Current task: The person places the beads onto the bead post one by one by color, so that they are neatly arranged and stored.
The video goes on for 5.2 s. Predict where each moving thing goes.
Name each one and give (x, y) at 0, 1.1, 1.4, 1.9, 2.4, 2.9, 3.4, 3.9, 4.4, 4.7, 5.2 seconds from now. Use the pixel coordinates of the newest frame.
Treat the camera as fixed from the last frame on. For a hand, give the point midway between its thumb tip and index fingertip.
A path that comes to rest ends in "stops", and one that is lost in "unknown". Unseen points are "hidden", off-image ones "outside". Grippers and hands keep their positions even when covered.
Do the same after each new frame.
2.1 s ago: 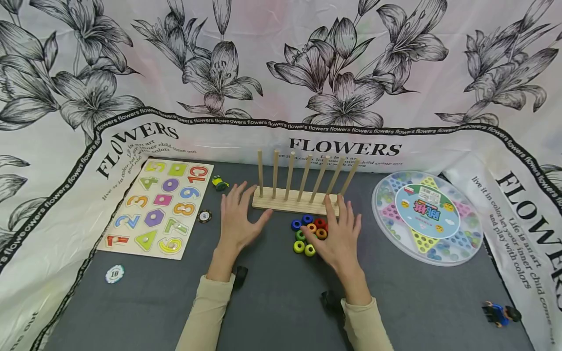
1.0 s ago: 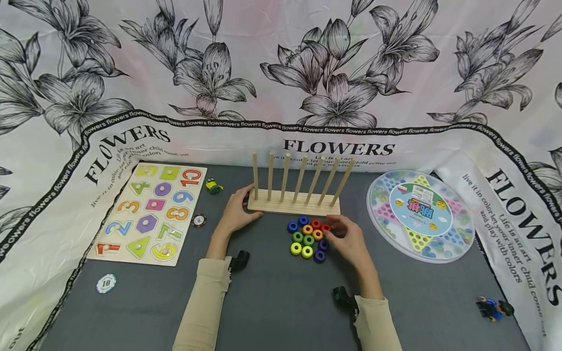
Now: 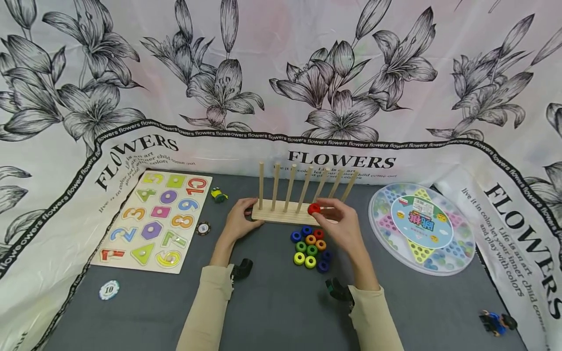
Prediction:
red wooden bead: (314, 209) (262, 159) (260, 161) (259, 177) (259, 198) (260, 205) stops
right hand: (318, 208) (266, 159) (264, 161) (263, 177) (265, 199) (265, 206) (275, 209) (324, 226) (325, 231) stops

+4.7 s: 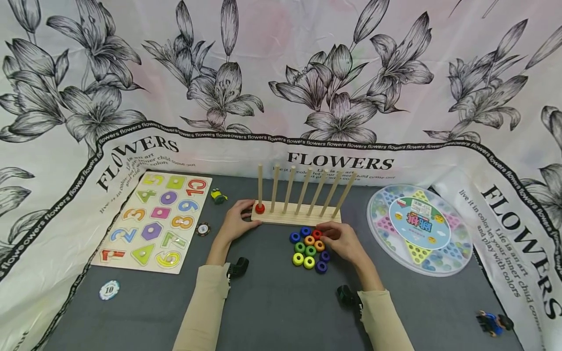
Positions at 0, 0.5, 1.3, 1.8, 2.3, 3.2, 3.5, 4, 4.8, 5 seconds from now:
red wooden bead: (317, 234) (317, 234) (316, 234) (316, 233) (313, 222) (268, 174) (266, 167) (263, 161) (260, 175) (260, 193)
right hand: (322, 233) (321, 231) (321, 231) (319, 232) (317, 220) (273, 174) (270, 166) (268, 159) (262, 174) (264, 191)

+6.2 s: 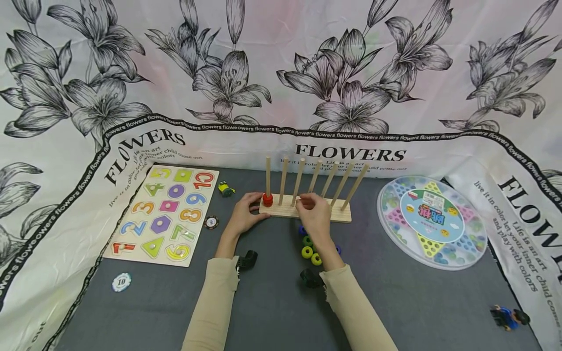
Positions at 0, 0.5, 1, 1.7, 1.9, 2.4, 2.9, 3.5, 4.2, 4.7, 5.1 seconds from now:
blue wooden bead: (313, 225) (313, 225) (313, 225) (311, 226) (311, 225) (308, 212) (297, 193) (289, 158) (285, 159) (282, 184) (281, 197)
right hand: (302, 198) (319, 218) (318, 223) (314, 223) (313, 223) (310, 210) (299, 192) (292, 156) (286, 157) (285, 183) (285, 196)

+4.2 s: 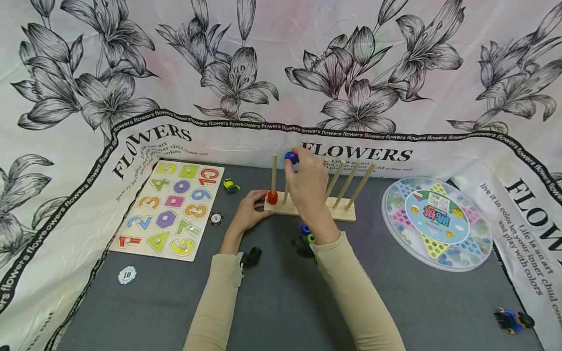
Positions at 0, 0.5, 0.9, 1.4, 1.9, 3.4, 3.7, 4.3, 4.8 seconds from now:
blue wooden bead: (292, 157) (288, 182) (286, 194) (285, 199) stops
blue wooden bead: (306, 229) (306, 229) (306, 229) (306, 229) (306, 229) (299, 171) (299, 156) (294, 153) (292, 157)
right hand: (293, 155) (291, 181) (290, 194) (292, 199) (313, 212) (302, 171) (303, 155) (298, 152) (295, 156)

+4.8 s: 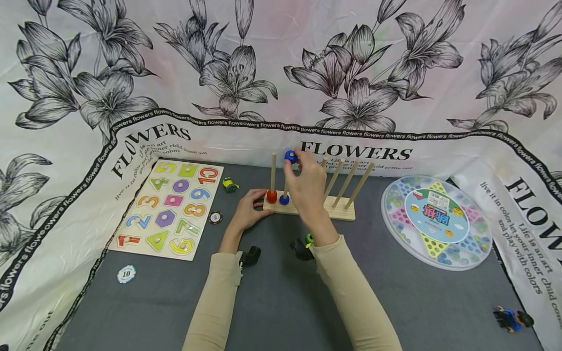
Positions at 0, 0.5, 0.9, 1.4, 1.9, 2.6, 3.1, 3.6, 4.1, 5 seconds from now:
blue wooden bead: (291, 156) (289, 163) (287, 183) (286, 191) stops
orange wooden bead: (331, 239) (331, 239) (331, 239) (331, 239) (331, 239) (331, 239) (331, 239) (331, 239) (331, 239) (329, 208)
right hand: (294, 155) (292, 163) (290, 182) (290, 190) (291, 196) (297, 201) (319, 210) (331, 230) (332, 237) (332, 207)

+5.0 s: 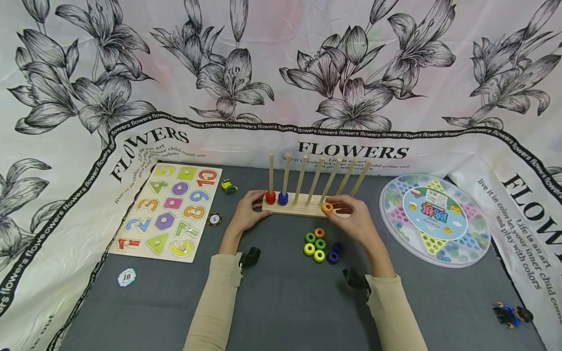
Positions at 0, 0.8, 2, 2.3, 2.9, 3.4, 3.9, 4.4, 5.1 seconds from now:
orange wooden bead: (327, 208) (315, 171) (302, 164) (300, 169) (297, 183) (296, 193) (296, 198) stops
right hand: (329, 207) (319, 172) (305, 162) (305, 168) (303, 183) (300, 191) (299, 198) (305, 202) (318, 219)

